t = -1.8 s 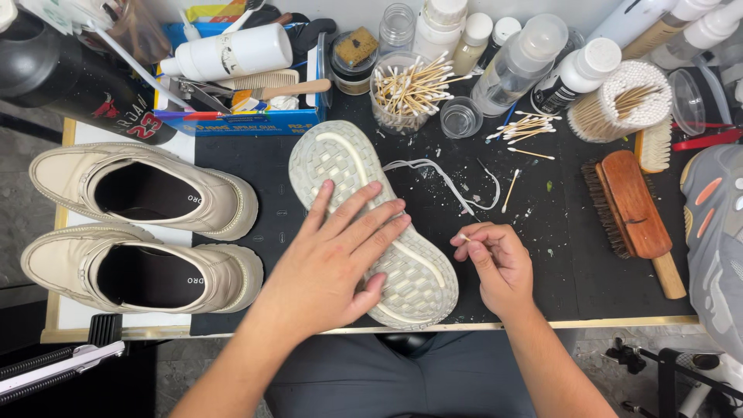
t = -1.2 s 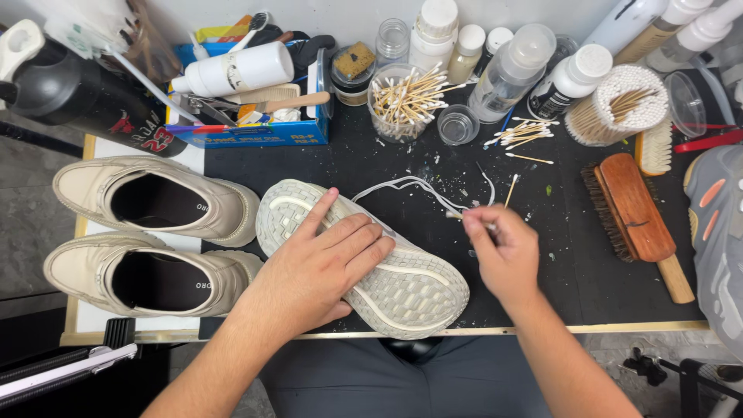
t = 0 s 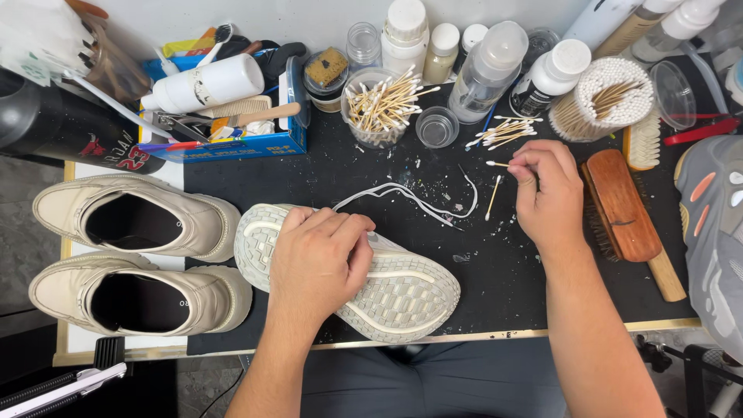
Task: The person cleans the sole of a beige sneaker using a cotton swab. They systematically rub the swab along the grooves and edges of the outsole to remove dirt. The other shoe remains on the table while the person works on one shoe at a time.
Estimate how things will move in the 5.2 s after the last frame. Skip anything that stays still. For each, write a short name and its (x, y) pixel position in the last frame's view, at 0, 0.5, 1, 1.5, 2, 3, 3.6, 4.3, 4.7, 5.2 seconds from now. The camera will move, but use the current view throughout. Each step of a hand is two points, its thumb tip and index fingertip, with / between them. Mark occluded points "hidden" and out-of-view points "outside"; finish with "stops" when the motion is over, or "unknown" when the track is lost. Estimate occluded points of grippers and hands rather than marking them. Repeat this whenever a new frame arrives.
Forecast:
beige sneaker with white laces: (348, 273) (345, 270) (345, 269) (342, 258) stops
wooden cotton swab: (506, 165) (468, 150) (450, 128) (454, 196) (435, 217) (440, 221) (439, 219) (428, 228) stops
left hand: (363, 237)/(365, 229) (364, 231)/(366, 224) (363, 227)/(364, 218) (353, 208)/(348, 208) (357, 206)/(352, 203) stops
right hand: (509, 165)/(514, 165) (480, 155)/(482, 149) (465, 138)/(448, 126) (466, 191)/(454, 192) (446, 215)/(435, 210) (433, 229)/(431, 222) (431, 226)/(430, 218) (425, 230)/(424, 224) (422, 235)/(423, 228) (420, 229)/(425, 224)

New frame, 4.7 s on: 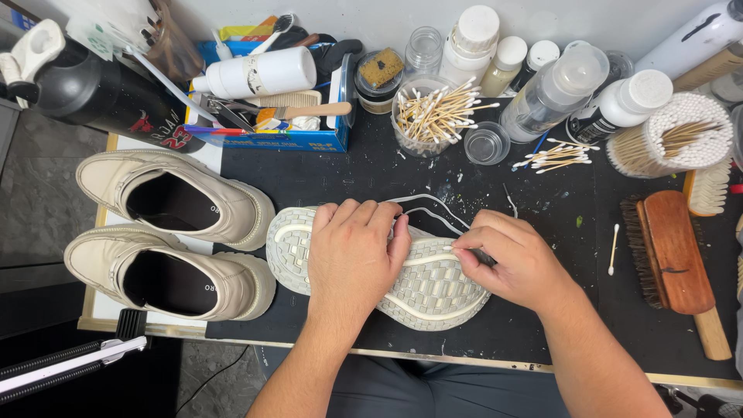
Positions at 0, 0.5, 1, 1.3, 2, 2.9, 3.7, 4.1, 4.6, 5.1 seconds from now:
wooden cotton swab: (464, 248) (464, 248) (465, 245) (462, 245) (470, 241) (491, 237) (484, 259) (484, 255) (473, 249) (462, 244)
right hand: (460, 255)/(464, 249) (459, 249)/(467, 247) (460, 248)/(463, 241) (456, 247)/(460, 243) (457, 248)/(458, 241) (480, 242)/(482, 237) (466, 260)/(473, 254) (468, 258)/(473, 250) (463, 257)/(463, 250) (459, 254)/(458, 248)

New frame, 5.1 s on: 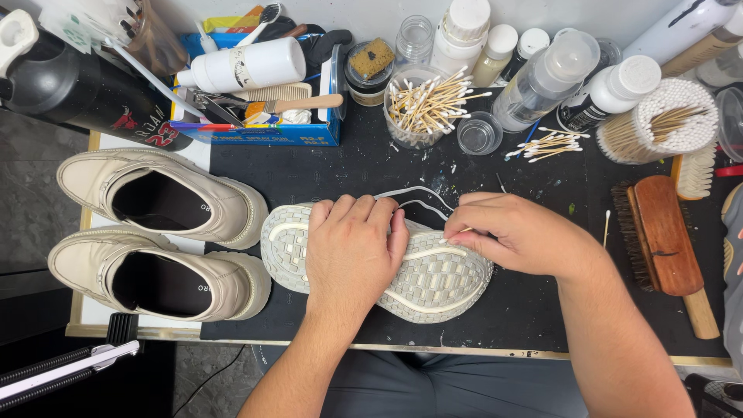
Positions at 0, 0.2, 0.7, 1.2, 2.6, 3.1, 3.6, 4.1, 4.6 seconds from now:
wooden cotton swab: (459, 233) (452, 234) (448, 237) (452, 234) (477, 233) (482, 237) (475, 237) (488, 233) (486, 233)
right hand: (456, 243)/(454, 238) (454, 236)/(451, 234) (449, 247)/(462, 241) (449, 246)/(461, 238) (462, 238)/(472, 233) (471, 243)/(479, 238) (472, 246)/(478, 241) (479, 240)/(485, 237) (477, 241)/(485, 236)

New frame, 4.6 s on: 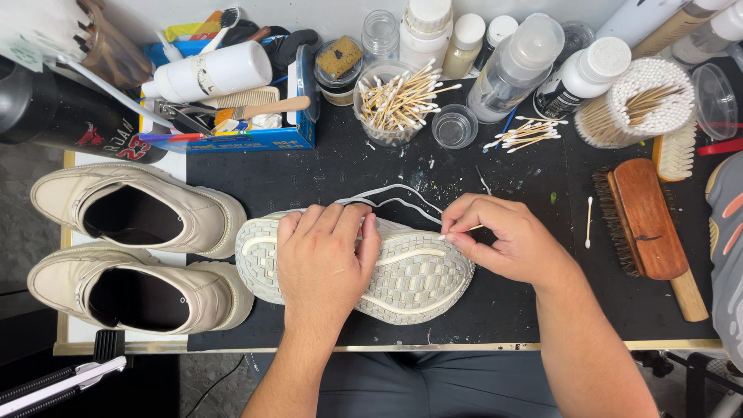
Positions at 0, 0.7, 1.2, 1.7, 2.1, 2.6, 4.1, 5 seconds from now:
beige sneaker with white laces: (356, 265) (355, 266) (353, 266) (355, 265) (355, 266) (355, 266) (354, 281) (382, 276)
wooden cotton swab: (462, 231) (468, 229) (468, 233) (457, 228) (458, 227) (464, 229) (485, 205) (467, 234)
left hand: (371, 217)/(364, 215) (370, 219)/(363, 217) (370, 219)/(362, 217) (374, 218)/(365, 216) (373, 221)/(365, 217) (371, 219)/(364, 215) (332, 301)/(331, 265) (316, 251)/(314, 232)
right hand: (453, 239)/(461, 234) (458, 239)/(464, 234) (456, 242)/(462, 237) (446, 236)/(453, 231) (446, 236)/(455, 231) (451, 241)/(461, 234) (480, 206)/(485, 205) (453, 238)/(461, 235)

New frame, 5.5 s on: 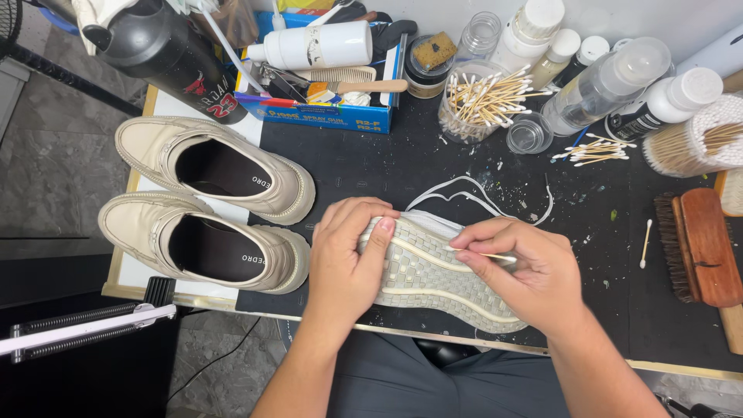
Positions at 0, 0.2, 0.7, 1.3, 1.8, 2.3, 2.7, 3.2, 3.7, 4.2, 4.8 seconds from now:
wooden cotton swab: (482, 253) (478, 250) (472, 253) (467, 255) (437, 248) (439, 246) (448, 266) (453, 247) (512, 245) (586, 246) (588, 267)
left hand: (388, 222)/(394, 217) (385, 217)/(390, 214) (391, 223)/(394, 219) (389, 222)/(394, 219) (388, 223)/(393, 220) (387, 222)/(393, 216) (388, 219)/(393, 215) (386, 220)/(394, 217) (383, 228)/(392, 215) (377, 220)/(382, 205) (354, 276)/(363, 240)
right hand: (466, 256)/(477, 256) (459, 250)/(474, 252) (453, 252)/(467, 256) (446, 250)/(465, 254) (448, 251)/(447, 243) (452, 250)/(450, 243) (430, 256)/(453, 263) (439, 249)/(452, 245) (497, 239)/(509, 236) (601, 246)/(593, 246) (604, 260)/(582, 266)

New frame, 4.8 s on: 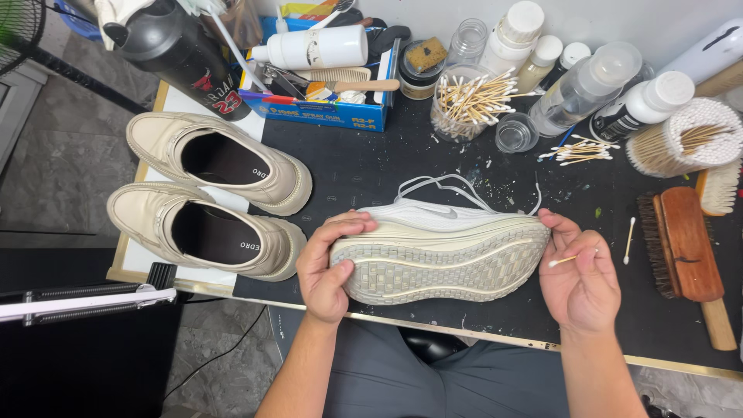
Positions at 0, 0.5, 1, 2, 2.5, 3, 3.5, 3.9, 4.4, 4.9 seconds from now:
beige sneaker with white laces: (439, 253) (446, 252) (449, 246) (419, 222) (422, 229) (412, 240) (416, 240) (413, 240) (413, 233) (423, 233)
wooden cotton swab: (574, 257) (564, 256) (604, 248) (609, 223) (609, 223) (609, 223) (597, 221) (550, 92) hidden hidden
wooden cotton swab: hidden hidden hidden hidden hidden hidden hidden hidden (585, 158) (585, 174)
left hand: (350, 262)/(360, 228) (378, 270)/(400, 234) (430, 306)/(447, 213) (439, 264)/(407, 230) (456, 324)/(442, 281) (450, 297)/(479, 214) (456, 291)/(473, 204) (454, 290)/(472, 202) (455, 289)/(463, 197) (452, 288)/(469, 195)
right hand: (589, 251)/(569, 257) (581, 251)/(565, 257) (609, 247)/(603, 252) (505, 282)/(516, 226) (538, 239)/(514, 200) (520, 249)/(498, 213) (590, 232)/(604, 229) (516, 121)/(528, 114) (584, 171)/(587, 158) (584, 177)/(588, 170)

